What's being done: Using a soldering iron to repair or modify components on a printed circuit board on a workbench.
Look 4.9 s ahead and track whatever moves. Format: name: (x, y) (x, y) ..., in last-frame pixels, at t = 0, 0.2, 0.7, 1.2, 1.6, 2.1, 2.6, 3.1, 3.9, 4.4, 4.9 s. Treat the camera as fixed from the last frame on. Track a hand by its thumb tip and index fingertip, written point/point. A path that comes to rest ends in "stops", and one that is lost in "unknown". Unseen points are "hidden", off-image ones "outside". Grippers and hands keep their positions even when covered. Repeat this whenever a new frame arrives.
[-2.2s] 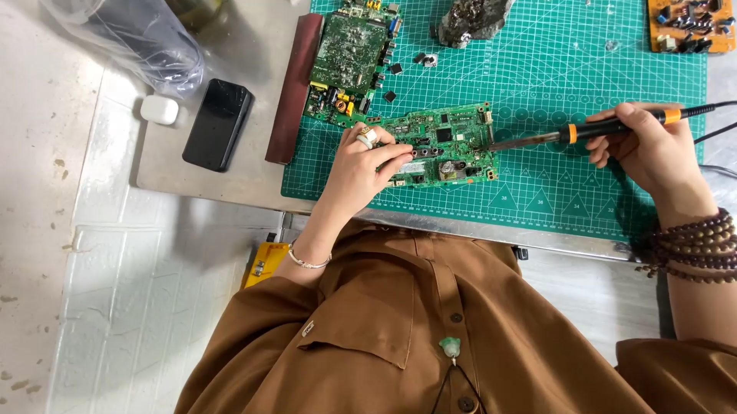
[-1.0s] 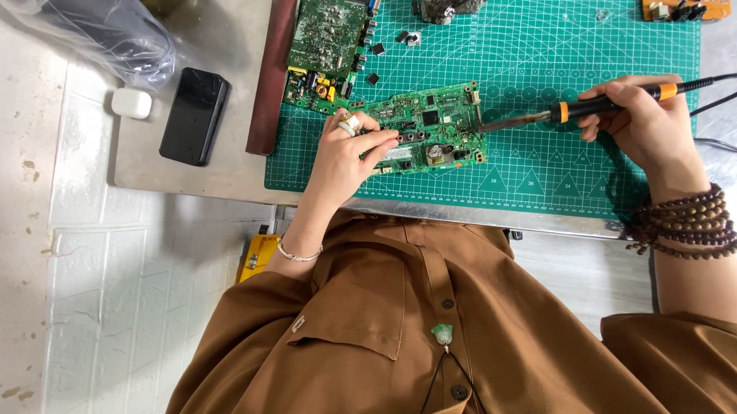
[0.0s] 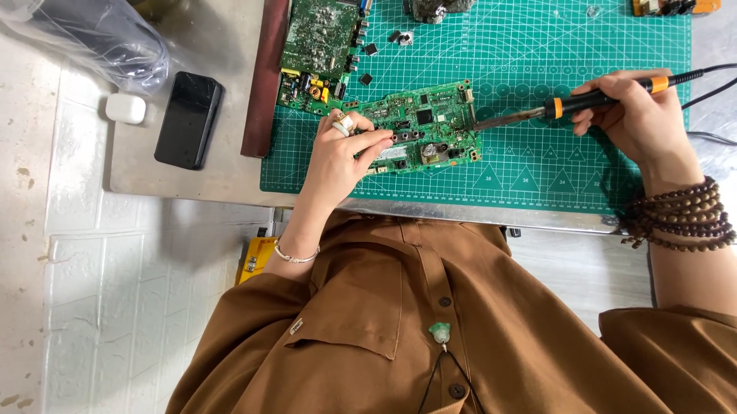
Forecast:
black and orange soldering iron: (571, 105) (569, 102) (567, 104) (568, 102) (569, 102) (565, 102) (567, 104) (569, 105) (566, 106) (572, 111) (566, 133)
left hand: (388, 141)/(389, 132) (388, 142)/(389, 133) (388, 141)/(389, 133) (387, 142)/(388, 133) (387, 142)/(388, 133) (387, 143)/(389, 132) (387, 143)/(389, 131) (387, 143)/(388, 134) (388, 142)/(387, 134) (387, 142)/(388, 133) (403, 177)/(388, 131)
right hand: (599, 80)/(584, 98) (598, 77)/(587, 97) (598, 77)/(587, 97) (602, 75)/(590, 97) (603, 73)/(591, 96) (599, 74)/(585, 96) (602, 77)/(593, 101) (604, 79)/(591, 101) (601, 80)/(592, 103) (606, 85)/(598, 107) (594, 116)/(575, 130)

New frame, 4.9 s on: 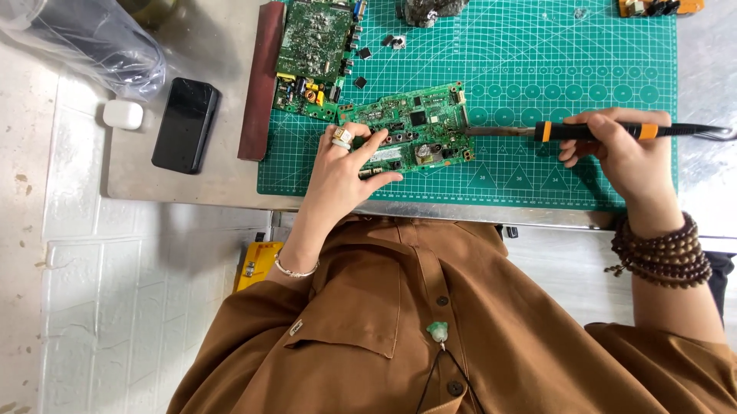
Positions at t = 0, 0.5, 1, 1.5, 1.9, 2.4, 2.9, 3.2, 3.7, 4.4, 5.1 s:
black and orange soldering iron: (560, 131) (551, 155) (555, 145) (559, 118) (562, 123) (561, 113) (560, 113) (556, 115) (558, 116) stops
right hand: (586, 114)/(568, 128) (576, 149)/(561, 149) (584, 133)/(566, 137) (590, 95)/(571, 111) (593, 105)/(575, 122) (591, 90)/(574, 111) (589, 89)/(567, 107) (585, 92)/(560, 108) (587, 94)/(564, 109) (589, 91)/(571, 108) (591, 91)/(579, 113)

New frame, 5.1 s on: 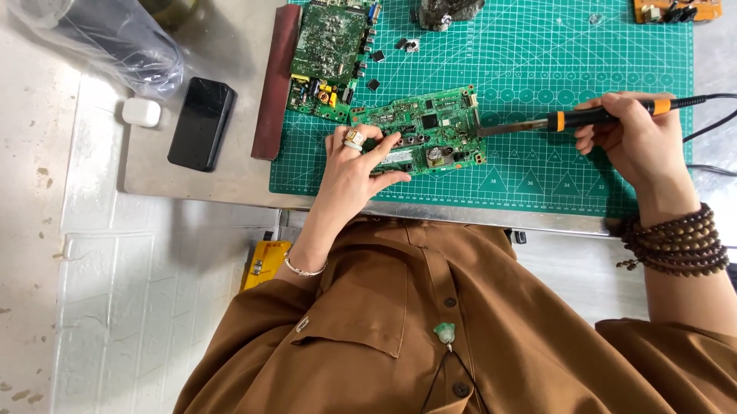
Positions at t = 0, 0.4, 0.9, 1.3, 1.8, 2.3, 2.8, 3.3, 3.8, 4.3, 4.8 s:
black and orange soldering iron: (573, 120) (567, 120) (570, 121) (572, 120) (571, 136) (563, 157) (566, 150) (570, 139) (571, 131) stops
right hand: (603, 97)/(591, 118) (596, 98)/(580, 116) (599, 99)/(586, 119) (604, 96)/(588, 117) (599, 118)/(579, 132) (593, 144)/(574, 153) (597, 134)/(578, 146) (600, 121)/(578, 135) (605, 113)/(582, 128) (599, 109)/(578, 124) (601, 108)/(579, 121)

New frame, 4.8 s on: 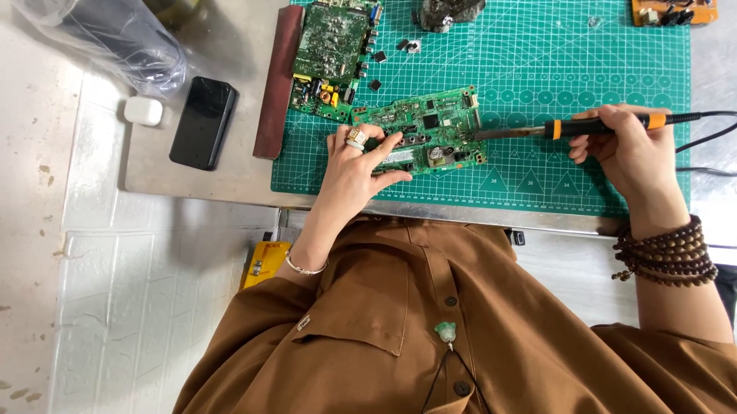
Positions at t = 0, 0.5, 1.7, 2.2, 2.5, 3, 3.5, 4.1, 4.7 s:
black and orange soldering iron: (570, 128) (572, 125) (567, 108) (589, 106) (604, 104) (630, 102) (619, 87) (584, 78) (573, 102)
right hand: (601, 108)/(580, 121) (603, 107)/(584, 121) (593, 87)/(573, 102) outside unknown

